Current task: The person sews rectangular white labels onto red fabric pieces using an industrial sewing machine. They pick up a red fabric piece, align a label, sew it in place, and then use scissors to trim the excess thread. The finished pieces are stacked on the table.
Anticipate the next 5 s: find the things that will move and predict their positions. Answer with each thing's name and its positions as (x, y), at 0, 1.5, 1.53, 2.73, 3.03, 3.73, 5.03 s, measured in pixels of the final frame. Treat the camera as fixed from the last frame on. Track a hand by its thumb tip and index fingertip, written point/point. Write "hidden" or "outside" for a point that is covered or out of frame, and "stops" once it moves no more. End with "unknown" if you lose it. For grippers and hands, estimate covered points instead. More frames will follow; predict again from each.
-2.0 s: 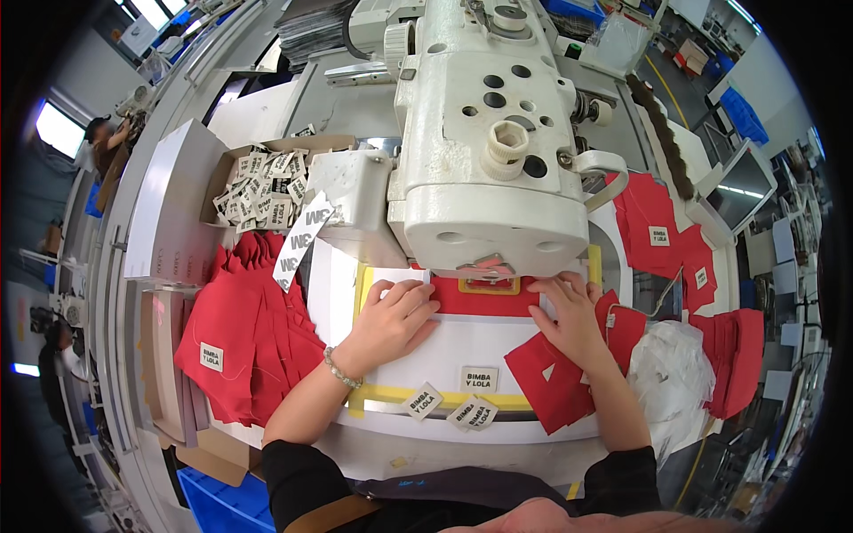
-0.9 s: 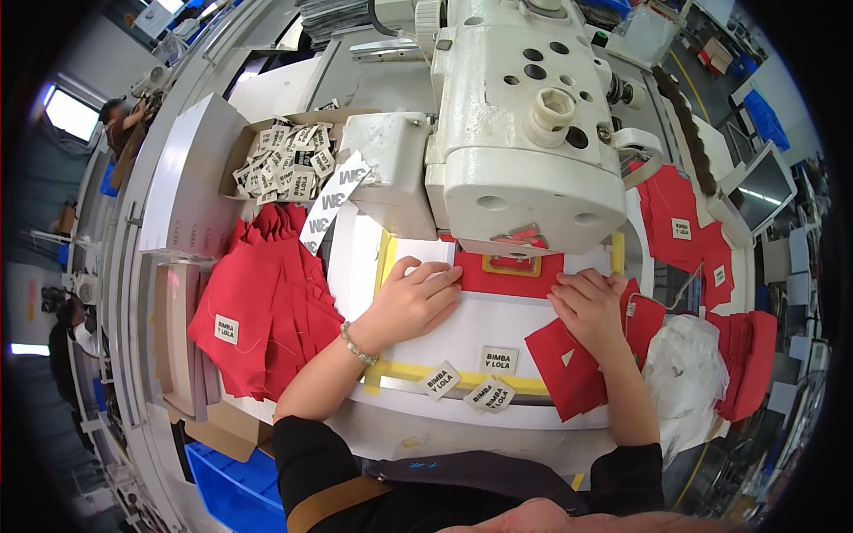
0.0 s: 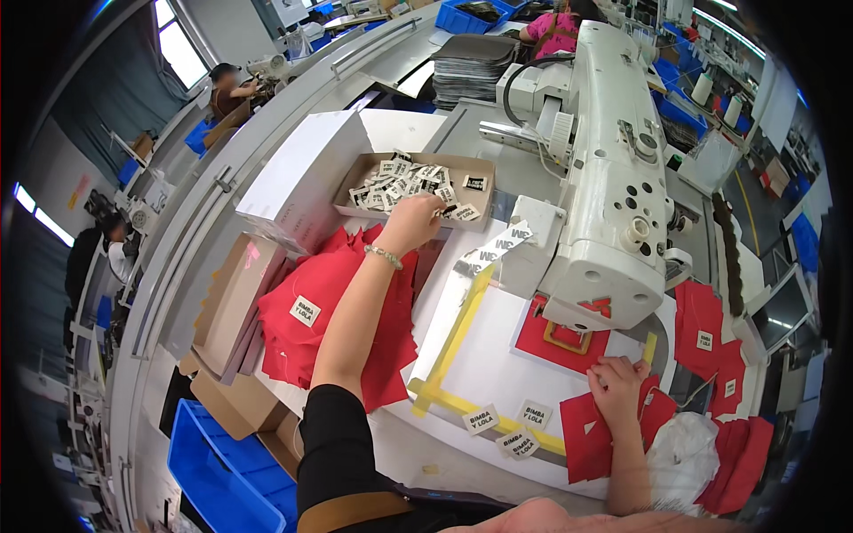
shallow cardboard box of labels: (414, 189) (415, 209) stops
white BIMBA Y LOLA label: hidden (449, 203) (451, 203) (548, 355) (565, 335) stops
left hand: (436, 218)/(441, 211) (440, 224)/(445, 216) (440, 224)/(445, 215) (533, 356)/(543, 347) (535, 351)/(544, 342) (534, 365)/(551, 340) (541, 365)/(551, 348)
right hand: (592, 373)/(597, 373) (593, 372)/(598, 372) (593, 372)/(598, 372) (564, 363)/(562, 360) (572, 356)/(572, 347) (575, 355)/(573, 343) (574, 365)/(576, 353)

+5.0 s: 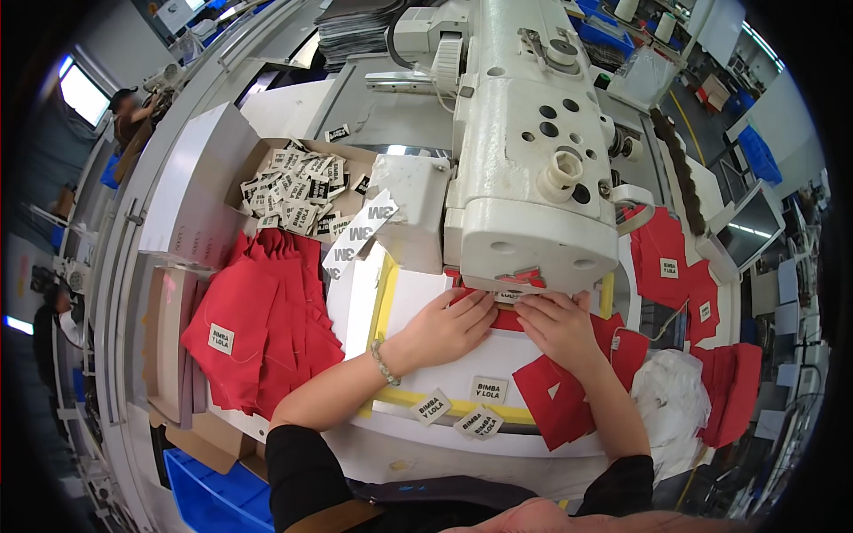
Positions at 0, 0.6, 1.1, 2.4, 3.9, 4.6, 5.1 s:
white BIMBA Y LOLA label: (509, 294) (509, 297) (511, 297) (347, 227) hidden hidden hidden
white BIMBA Y LOLA label: hidden hidden hidden hidden hidden (359, 197) (399, 275)
left hand: (484, 331)/(490, 310) (486, 341)/(497, 315) (489, 342)/(500, 319) (342, 239)/(343, 235) (349, 199)/(347, 197) (357, 209)/(356, 199) (381, 268)/(378, 268)
right hand: (522, 322)/(521, 309) (522, 322)/(525, 299) (530, 309)/(537, 288) (521, 374)/(516, 358) (508, 388)/(503, 375) (509, 393)/(502, 377) (509, 374)/(500, 360)

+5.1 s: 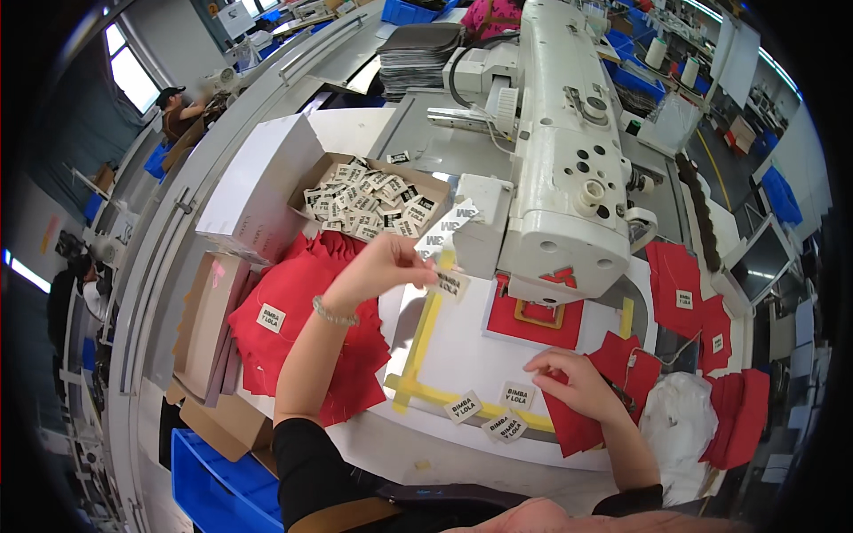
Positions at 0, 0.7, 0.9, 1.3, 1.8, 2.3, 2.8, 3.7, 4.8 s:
white BIMBA Y LOLA label: (450, 284) (519, 331) (529, 320) (539, 315) stops
left hand: (436, 276)/(432, 276) (491, 319)/(505, 310) (492, 322)/(509, 313) (505, 343)/(521, 323) (512, 352)/(529, 326) (515, 353)/(528, 322) (509, 347)/(524, 319) (505, 343)/(517, 313) (512, 337)/(520, 313)
right hand: (537, 382)/(530, 370) (532, 330)/(530, 320) (541, 321)/(544, 316) (551, 310)/(553, 307) (549, 309)/(550, 301) (555, 312)/(556, 298) (553, 340)/(551, 326) (549, 345)/(553, 325) (544, 334)/(545, 323)

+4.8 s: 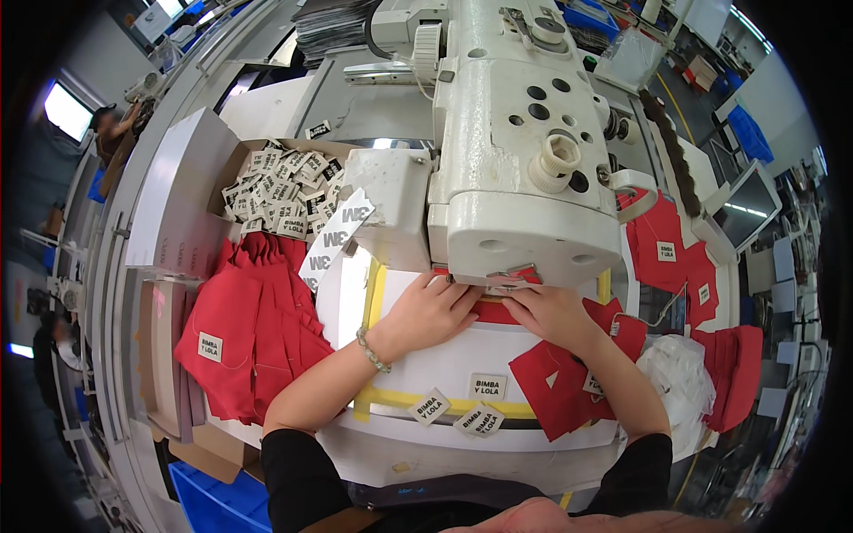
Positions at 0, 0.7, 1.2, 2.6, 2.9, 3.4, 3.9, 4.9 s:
white BIMBA Y LOLA label: (497, 288) (501, 286) (504, 288) (410, 286) (332, 218) hidden hidden hidden
white BIMBA Y LOLA label: hidden hidden hidden hidden hidden (346, 192) (373, 274) (495, 290)
left hand: (472, 317)/(477, 289) (470, 312)/(475, 291) (470, 314)/(485, 299) (398, 293)/(405, 287) (323, 222)/(321, 214) (345, 204)/(338, 199) (368, 259)/(367, 255) (452, 314)/(464, 300)
right hand: (509, 308)/(508, 295) (522, 300)/(520, 284) (527, 299)/(516, 289) (522, 350)/(518, 333) (518, 363)/(510, 348) (515, 370)/(508, 358) (503, 354)/(491, 341) (512, 286)/(513, 274)

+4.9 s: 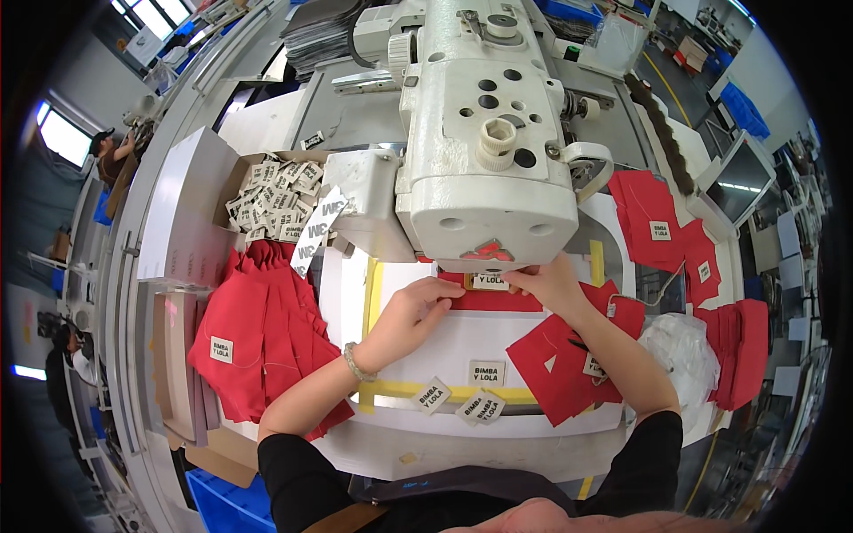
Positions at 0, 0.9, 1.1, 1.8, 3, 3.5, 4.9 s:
left hand: (447, 305)/(459, 291) (479, 327)/(488, 290) (471, 321)/(476, 286) (481, 322)/(484, 283) (472, 309)/(476, 282) (452, 297)/(463, 281) (457, 292)/(465, 277)
right hand: (506, 274)/(506, 263) (506, 266)/(503, 254) (508, 269)/(507, 253) (509, 292)/(506, 283) (528, 284)/(526, 271) (508, 306)/(494, 289) (523, 277)/(518, 261)

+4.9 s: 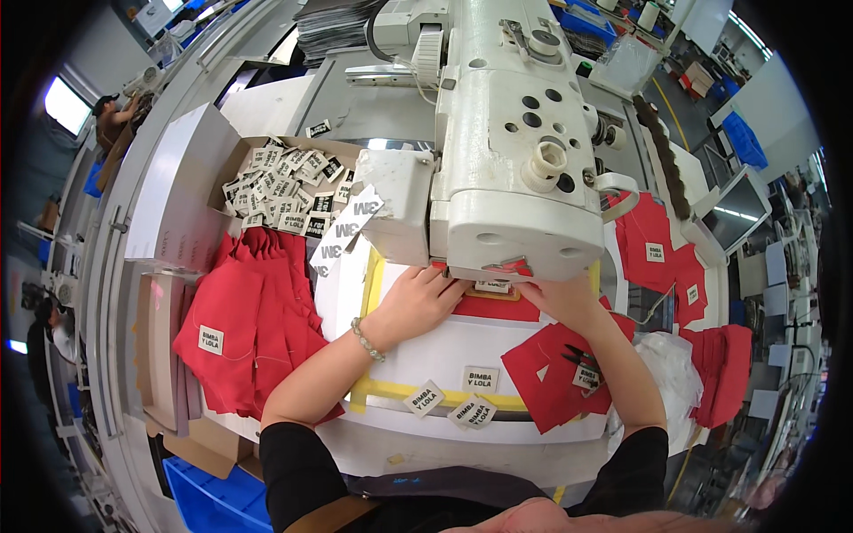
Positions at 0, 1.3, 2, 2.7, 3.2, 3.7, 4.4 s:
white BIMBA Y LOLA label: (493, 284) (522, 374) (534, 387) (527, 394) (534, 391) (535, 388) (531, 380)
left hand: (455, 297)/(465, 282) (516, 390)/(508, 368) (525, 392)/(523, 387) (525, 403)/(521, 391) (529, 405)/(525, 392) (530, 397)/(526, 386) (522, 388)/(529, 375)
right hand: (521, 286)/(518, 271) (529, 391)/(541, 358) (531, 394)/(565, 375) (530, 397)/(545, 394) (530, 395)/(546, 384) (531, 396)/(548, 388) (529, 385)/(539, 377)

